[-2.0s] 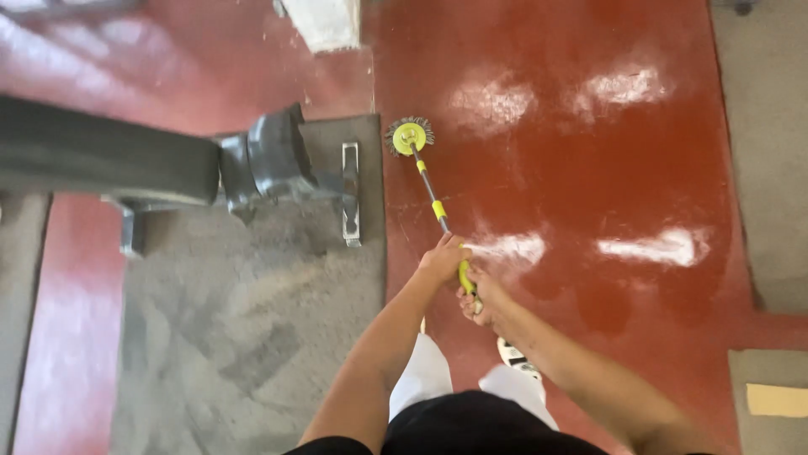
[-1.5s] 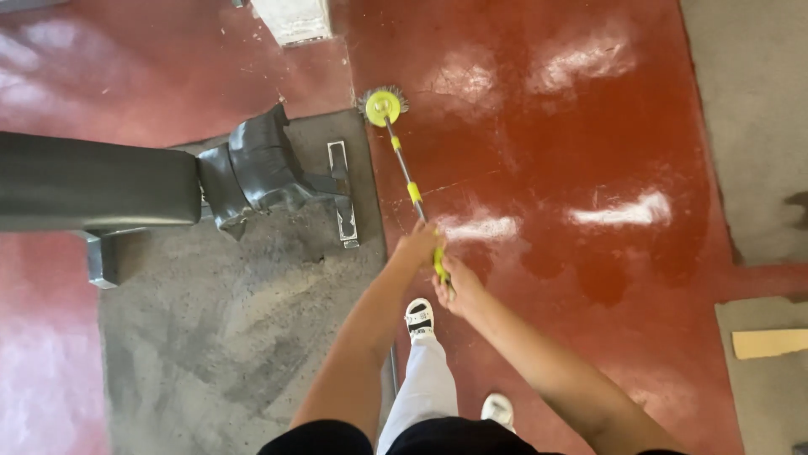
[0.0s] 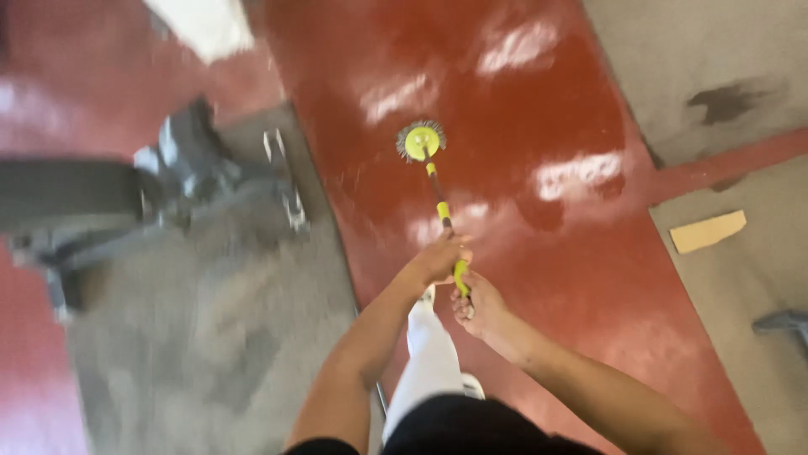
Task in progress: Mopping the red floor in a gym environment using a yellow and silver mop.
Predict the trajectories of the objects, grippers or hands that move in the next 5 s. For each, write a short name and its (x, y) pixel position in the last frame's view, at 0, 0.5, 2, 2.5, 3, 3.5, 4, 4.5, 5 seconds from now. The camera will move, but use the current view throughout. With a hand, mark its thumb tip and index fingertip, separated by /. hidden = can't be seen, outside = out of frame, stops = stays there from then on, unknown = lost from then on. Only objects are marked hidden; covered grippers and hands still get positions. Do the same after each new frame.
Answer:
yellow and silver spin mop: (443, 211) (496, 229) (640, 201) (609, 69) (620, 50) (650, 101) (707, 195) (727, 314) (675, 351)
left hand: (471, 260)/(471, 254) (526, 275)/(529, 270) (667, 290)/(671, 279) (624, 124)/(626, 112) (632, 119)/(635, 99) (699, 170)/(693, 162) (792, 279)/(790, 265) outside/(799, 380) (694, 387)/(675, 373)
right hand: (463, 275)/(459, 277) (541, 306)/(528, 303) (720, 298)/(699, 293) (637, 130)/(627, 132) (674, 60)/(666, 57) (722, 167)/(716, 164) outside outside outside

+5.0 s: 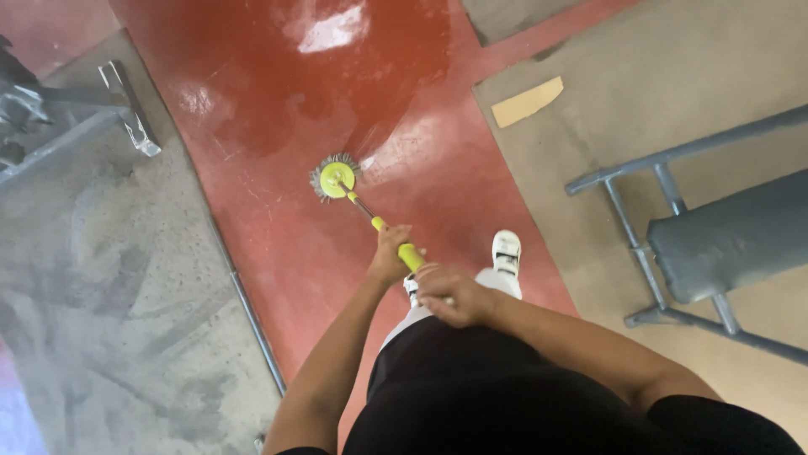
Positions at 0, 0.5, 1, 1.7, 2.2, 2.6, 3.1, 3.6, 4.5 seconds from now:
yellow and silver spin mop: (377, 222) (469, 218) (416, 171) (415, 118) (381, 70) (403, 145) (427, 257) (333, 173) (383, 265)
left hand: (427, 253)/(413, 243) (514, 256)/(515, 250) (439, 191)/(429, 178) (453, 178)/(440, 174) (415, 138)/(410, 119) (454, 203)/(438, 192) (486, 311)/(488, 302) (393, 212)/(388, 206) (451, 319)/(452, 307)
right hand: (429, 307)/(429, 308) (560, 302)/(551, 304) (462, 259)/(459, 256) (433, 223)/(429, 220) (384, 148)/(379, 146) (441, 238)/(437, 233) (519, 363)/(506, 356) (385, 230)/(378, 228) (475, 360)/(461, 354)

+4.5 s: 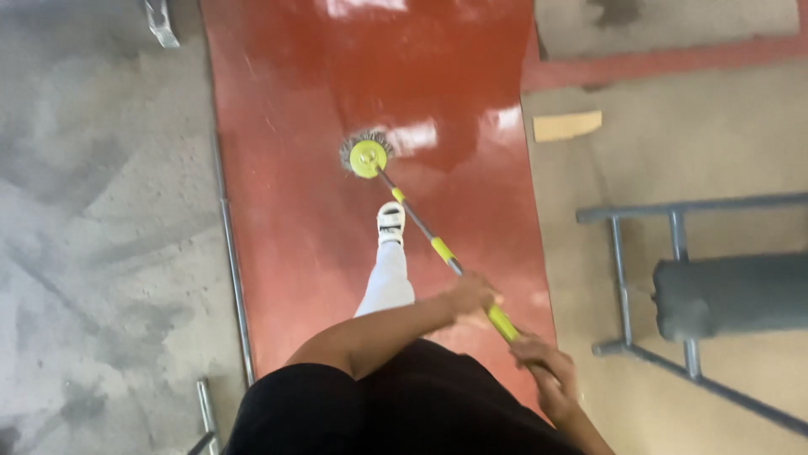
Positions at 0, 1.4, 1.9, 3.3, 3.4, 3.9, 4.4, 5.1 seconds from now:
yellow and silver spin mop: (441, 249) (344, 152) (379, 259) (270, 185) (276, 179) (237, 89) (229, 96) (249, 202)
left hand: (487, 322)/(490, 311) (379, 208)/(380, 202) (428, 314)/(426, 304) (314, 247)/(327, 259) (320, 242)/(331, 259) (276, 145)/(286, 168) (261, 152)/(263, 144) (279, 251)/(277, 240)
right hand: (532, 364)/(517, 354) (383, 231)/(384, 235) (462, 356)/(450, 338) (307, 259)/(300, 260) (312, 258)/(303, 253) (269, 152)/(262, 144) (256, 161)/(253, 149) (269, 269)/(263, 256)

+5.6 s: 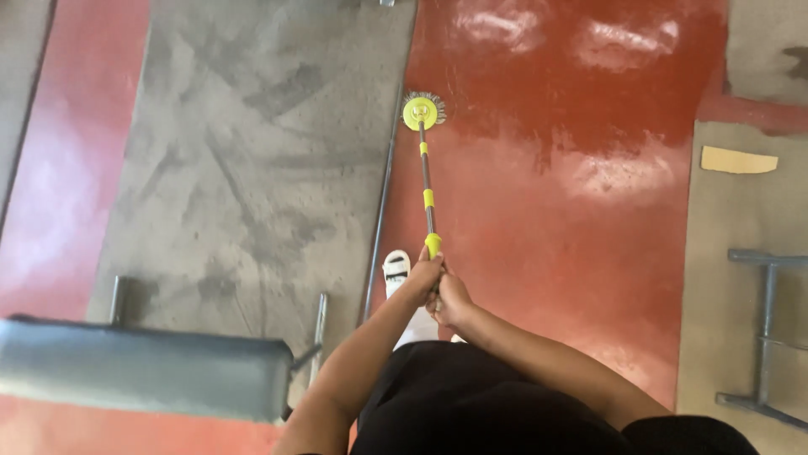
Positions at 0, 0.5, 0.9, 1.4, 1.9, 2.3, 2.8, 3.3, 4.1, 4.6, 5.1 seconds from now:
yellow and silver spin mop: (428, 197) (481, 275) (475, 228) (467, 181) (465, 254) (492, 328) (500, 278) (489, 236) (501, 383) (484, 276) (472, 243)
left hand: (441, 254)/(432, 245) (522, 334)/(497, 319) (509, 287)/(510, 297) (490, 241)/(469, 230) (493, 322)/(465, 296) (534, 402)/(504, 371) (531, 348)/(518, 329) (510, 297)/(492, 279) outside/(534, 447) (506, 338)/(489, 320) (488, 301)/(471, 281)
right hand: (441, 266)/(431, 261) (531, 357)/(516, 341) (508, 298)/(500, 300) (484, 245)/(473, 252) (492, 329)/(482, 340) (538, 421)/(527, 429) (536, 353)/(522, 365) (510, 306)/(499, 318) outside (506, 346)/(494, 357) (491, 309)/(475, 323)

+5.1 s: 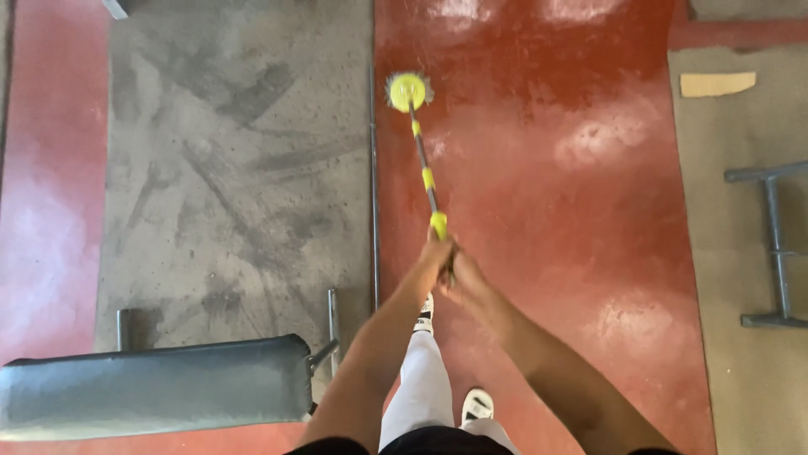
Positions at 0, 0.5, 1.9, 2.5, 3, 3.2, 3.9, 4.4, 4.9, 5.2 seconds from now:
yellow and silver spin mop: (427, 178) (438, 297) (428, 215) (440, 164) (445, 72) (432, 27) outside outside (419, 14) (469, 63)
left hand: (452, 234)/(435, 222) (483, 370)/(454, 346) (458, 290)/(457, 289) (461, 233)/(444, 227) (470, 127)/(463, 126) (456, 85)/(456, 90) (435, 38)/(436, 48) (432, 14)/(430, 16) (446, 68)/(441, 73) (508, 121)/(508, 124)
right hand: (452, 236)/(438, 250) (488, 386)/(474, 385) (452, 296)/(444, 299) (455, 239)/(446, 242) (465, 130)/(475, 105) (445, 82)/(449, 59) (425, 5)/(428, 6) (434, 2)/outside (460, 55)/(445, 40) (531, 97)/(519, 88)

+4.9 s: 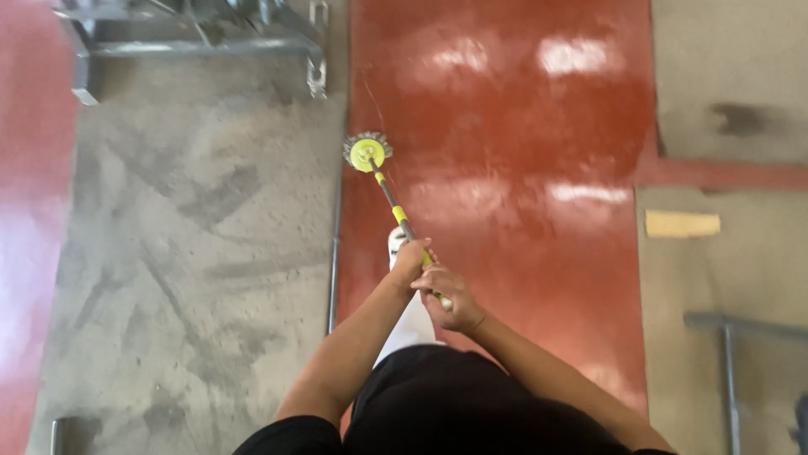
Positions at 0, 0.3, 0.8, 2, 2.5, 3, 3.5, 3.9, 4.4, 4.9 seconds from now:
yellow and silver spin mop: (399, 214) (447, 272) (501, 299) (512, 408) (494, 432) (502, 453) (474, 369) outside outside (578, 311)
left hand: (428, 240)/(423, 242) (488, 304)/(488, 308) (534, 350)/(527, 353) (513, 443)/(534, 430) outside outside (482, 409)/(482, 394) outside outside (584, 352)/(575, 343)
right hand: (433, 295)/(418, 287) (500, 368)/(487, 362) (540, 425)/(534, 415) outside outside outside outside outside outside (627, 438)/(624, 450)

